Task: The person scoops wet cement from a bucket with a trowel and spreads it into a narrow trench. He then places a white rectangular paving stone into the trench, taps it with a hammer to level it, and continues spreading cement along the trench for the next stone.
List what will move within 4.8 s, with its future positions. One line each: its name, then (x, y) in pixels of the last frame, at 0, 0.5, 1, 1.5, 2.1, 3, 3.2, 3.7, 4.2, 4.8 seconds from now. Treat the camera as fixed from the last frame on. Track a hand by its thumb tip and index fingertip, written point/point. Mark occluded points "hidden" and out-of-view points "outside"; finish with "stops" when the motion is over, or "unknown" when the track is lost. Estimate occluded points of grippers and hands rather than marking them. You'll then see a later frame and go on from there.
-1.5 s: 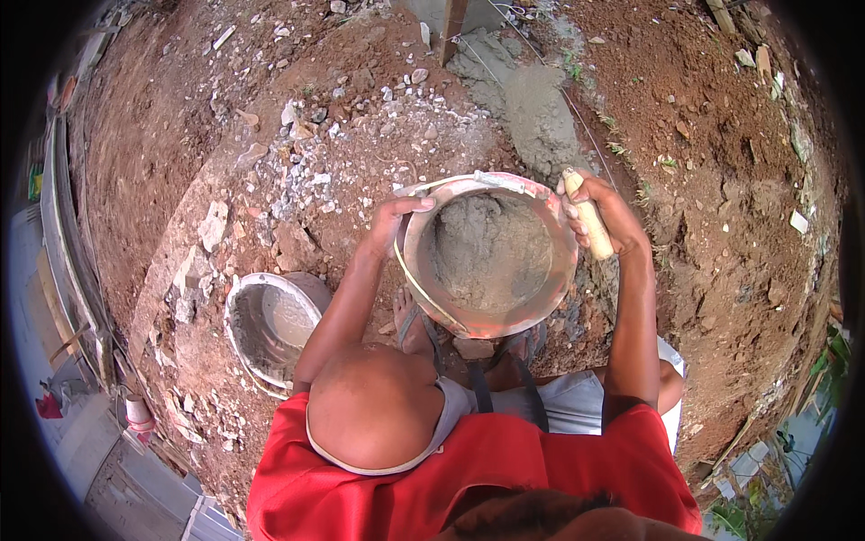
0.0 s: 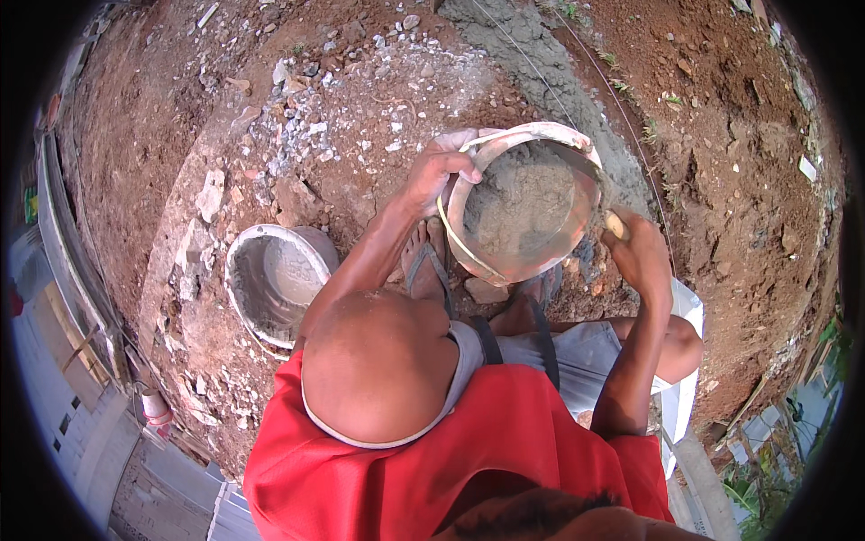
pink bucket of wet cement: (523, 203) (526, 217) (528, 215) (497, 189) (486, 197) (487, 199) (488, 200) (489, 195) (495, 193) (517, 200)
trowel with wooden handle: (605, 223) (522, 270) (520, 260) (549, 258) (587, 113) (515, 17) (532, 14) (544, 49) (611, 199) (535, 243)
left hand: (476, 179)/(491, 150) (480, 195)/(498, 176) (491, 204)/(503, 186) (415, 165)/(425, 144) (390, 205)/(394, 180) (391, 213)/(403, 182) (393, 211)/(403, 181) (397, 202)/(402, 175) (424, 183)/(419, 173) (477, 181)/(472, 178)
right hand: (601, 244)/(609, 221) (540, 281)/(535, 300) (511, 264)/(514, 266) (556, 282)/(550, 274) (579, 109)/(582, 121) (513, 36)/(525, 32) (529, 17)/(521, 29) (546, 54)/(547, 73) (624, 248)/(620, 227) (534, 280)/(535, 280)

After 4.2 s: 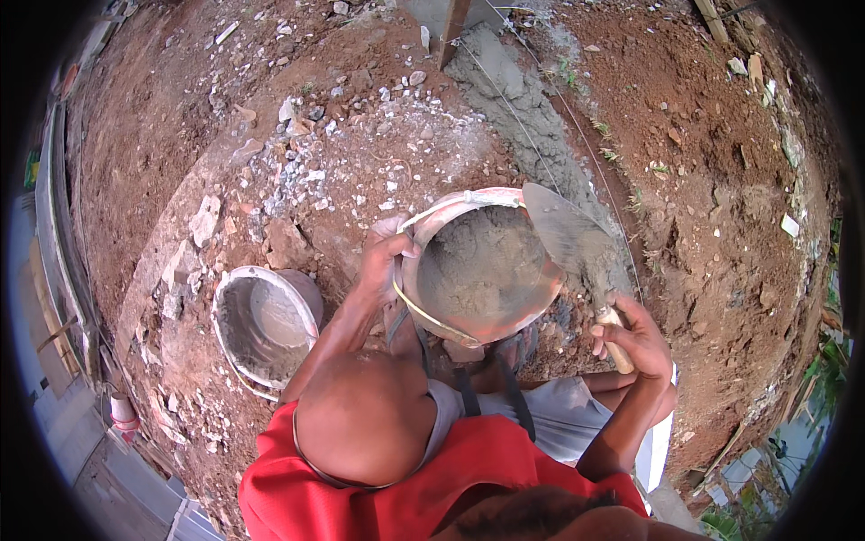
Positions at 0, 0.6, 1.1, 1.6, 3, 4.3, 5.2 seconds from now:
pink bucket of wet cement: (480, 265) (500, 275) (506, 279) (474, 251) (448, 248) (492, 265) (502, 280)
trowel with wooden handle: (589, 275) (513, 313) (522, 306) (478, 303) (559, 145) (560, 289) (488, 310)
left hand: (414, 250)/(409, 240) (464, 254)/(460, 251) (474, 254)/(460, 251) (396, 225)/(402, 210) (348, 226)/(364, 196) (426, 257)/(431, 240) (456, 276)/(454, 264)
right hand: (597, 321)/(595, 300) (509, 347)/(510, 346) (526, 335)/(529, 322) (494, 330)/(491, 337) (556, 164)/(569, 163) (553, 303)/(564, 289) (488, 321)/(491, 321)

